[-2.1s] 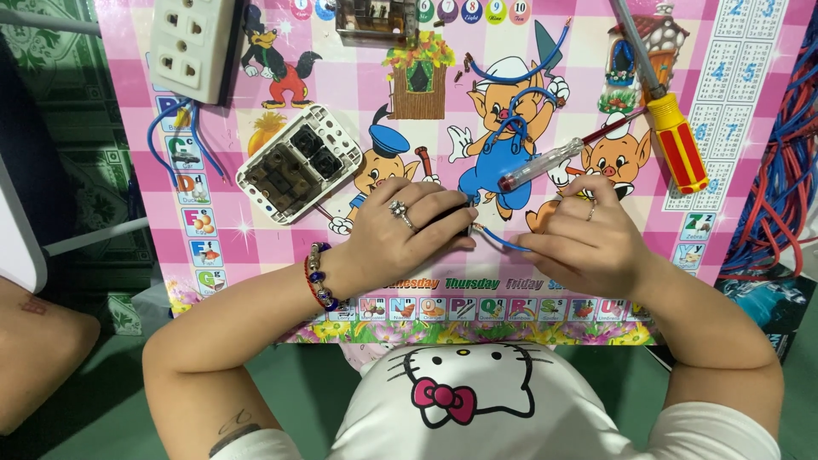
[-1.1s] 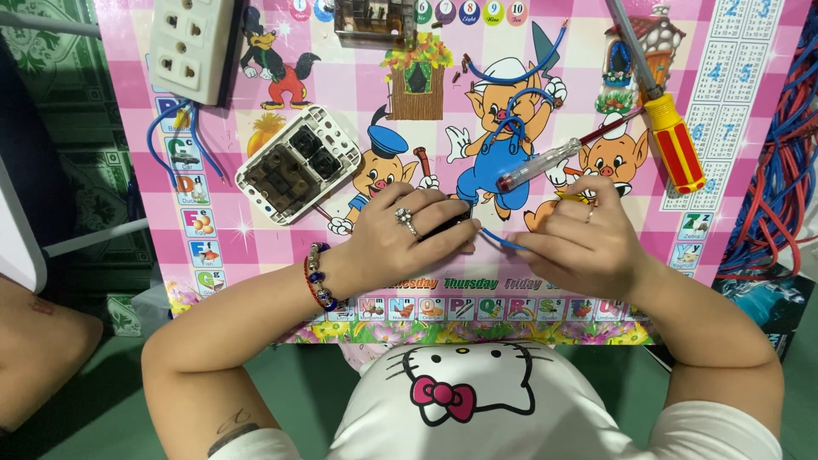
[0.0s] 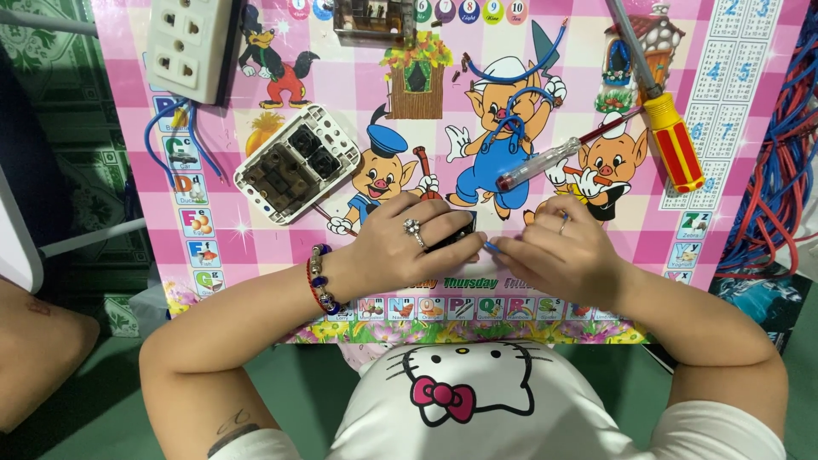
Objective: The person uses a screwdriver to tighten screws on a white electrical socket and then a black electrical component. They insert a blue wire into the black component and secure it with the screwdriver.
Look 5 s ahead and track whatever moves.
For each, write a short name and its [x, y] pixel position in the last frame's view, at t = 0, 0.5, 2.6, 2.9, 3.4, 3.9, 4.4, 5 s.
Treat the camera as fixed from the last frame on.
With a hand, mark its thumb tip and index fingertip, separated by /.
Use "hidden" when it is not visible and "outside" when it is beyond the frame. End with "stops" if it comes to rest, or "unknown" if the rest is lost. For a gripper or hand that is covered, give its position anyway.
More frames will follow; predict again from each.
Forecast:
yellow and red screwdriver: [661, 111] [661, 111] [613, 336] [542, 309] [525, 334] [565, 372] [534, 412] [526, 409]
short blue wire: [493, 248] hidden [521, 246] stops
left hand: [482, 251]/[480, 239] [481, 257]/[482, 246] [465, 231]/[472, 219] [461, 226]/[470, 222] [467, 238]/[470, 220] [469, 242]/[469, 215] [467, 239]/[467, 220] [465, 233]/[467, 203]
right hand: [499, 253]/[497, 245] [490, 249]/[494, 245] [636, 436]/[701, 391] [584, 427]/[622, 338] [575, 411]/[564, 338] [536, 354]/[655, 343] [609, 435]/[527, 358] outside/[523, 346]

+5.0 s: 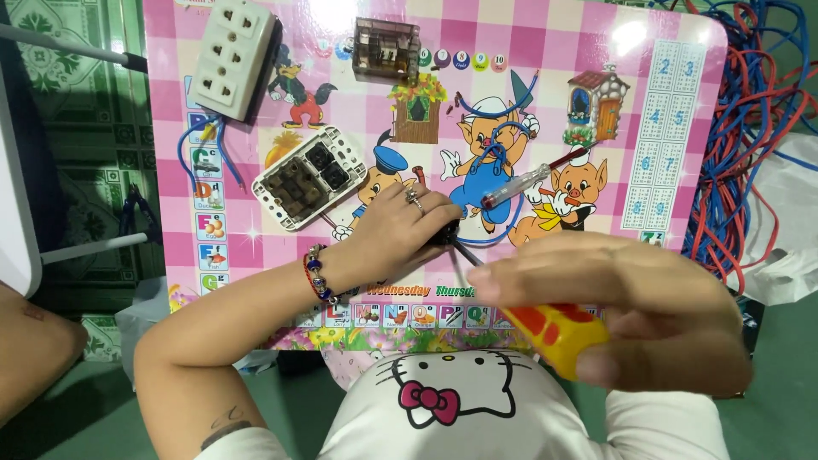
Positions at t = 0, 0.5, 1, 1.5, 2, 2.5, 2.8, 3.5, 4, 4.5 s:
yellow and red screwdriver: [514, 307] [511, 311] [515, 268] [511, 279] [500, 269] [507, 301] [503, 263] [502, 272] [515, 268] [512, 276]
right hand: [586, 361]/[510, 289] [580, 390]/[518, 289] [603, 355]/[536, 280] [580, 353]/[533, 285] [488, 328]/[584, 323] [566, 365]/[508, 286] [570, 322]/[527, 252] [548, 348]/[545, 275] [576, 347]/[551, 273] [569, 365]/[566, 286]

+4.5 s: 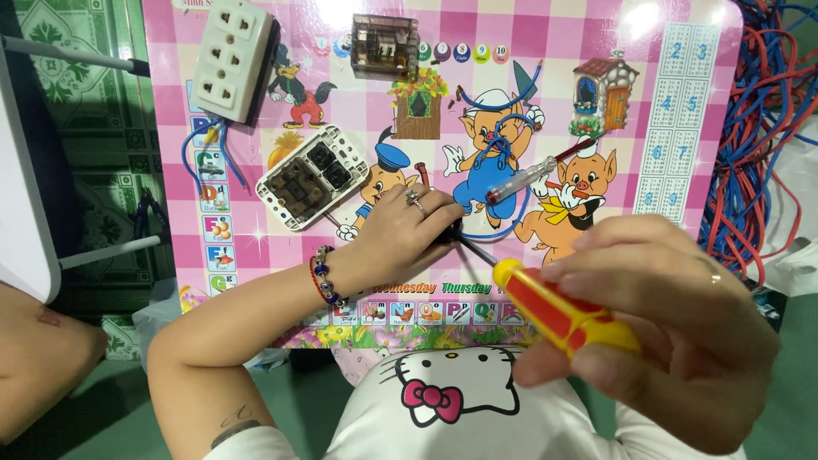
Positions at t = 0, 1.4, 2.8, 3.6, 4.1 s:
yellow and red screwdriver: [513, 276] [502, 263] [498, 285] [500, 284] [519, 260]
right hand: [572, 367]/[567, 286] [532, 326]/[555, 260] [538, 312]/[566, 315] [525, 317]/[584, 317] [563, 296]/[613, 274]

